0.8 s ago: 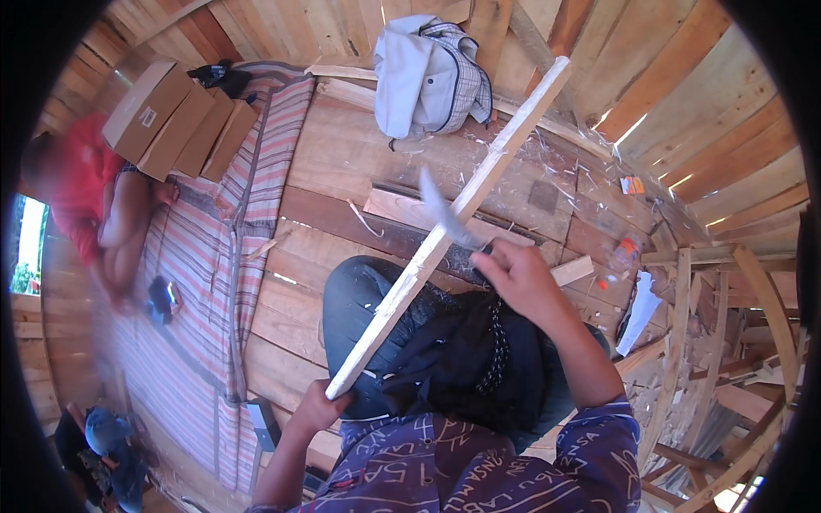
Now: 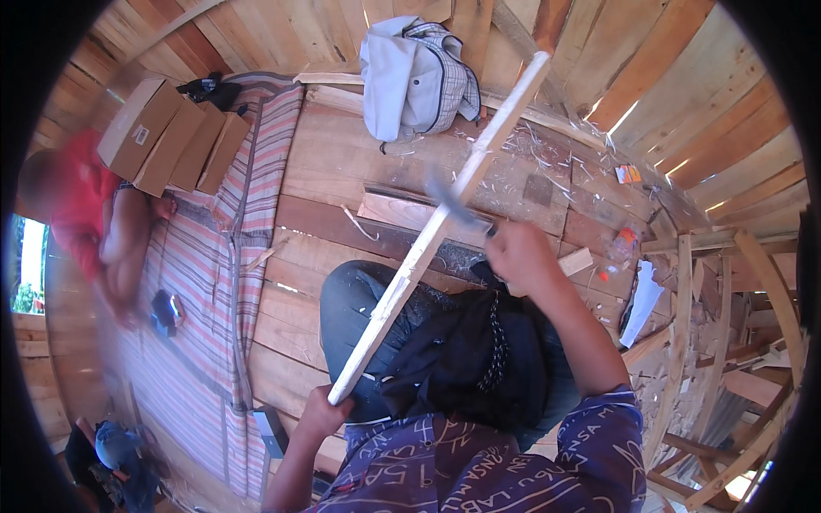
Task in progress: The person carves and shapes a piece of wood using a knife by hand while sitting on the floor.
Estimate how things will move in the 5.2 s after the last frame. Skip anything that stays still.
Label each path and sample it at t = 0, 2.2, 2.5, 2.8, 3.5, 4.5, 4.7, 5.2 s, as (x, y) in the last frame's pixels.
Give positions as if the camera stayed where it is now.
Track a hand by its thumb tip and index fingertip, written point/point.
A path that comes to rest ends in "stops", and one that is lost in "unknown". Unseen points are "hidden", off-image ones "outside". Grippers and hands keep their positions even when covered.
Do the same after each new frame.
long notched pale wooden plank: (437, 224) (426, 226) (435, 226) (439, 227) (449, 235) (451, 252) (458, 244) (465, 244)
curved-blade knife: (463, 214) (431, 244) (465, 201) (467, 200) (424, 305) (449, 280) (450, 281) (437, 315)
left hand: (349, 400)/(346, 398) (350, 399)/(347, 396) (353, 400)/(347, 396) (356, 400)/(346, 395) (365, 411)/(345, 398) (368, 416)/(346, 400) stops
right hand: (488, 242)/(497, 246) (479, 256)/(483, 257) (484, 246)/(488, 249) (492, 246)/(496, 248) (463, 313)/(469, 312) (490, 294)/(495, 293) (482, 304)/(493, 298) (456, 345)/(475, 333)

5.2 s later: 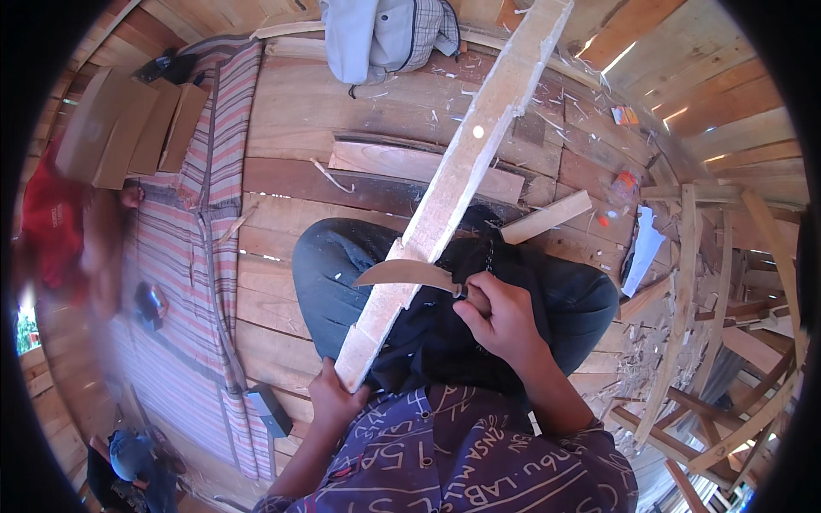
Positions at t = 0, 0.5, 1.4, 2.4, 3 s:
long notched pale wooden plank: (452, 190) (441, 192) (435, 190) (443, 183) (435, 188)
curved-blade knife: (426, 274) (429, 251) (438, 236) (521, 166) (416, 253)
right hand: (451, 308)/(471, 293) (451, 276)/(478, 274) (455, 260)/(489, 256) (521, 215)/(538, 225) (449, 273)/(482, 262)

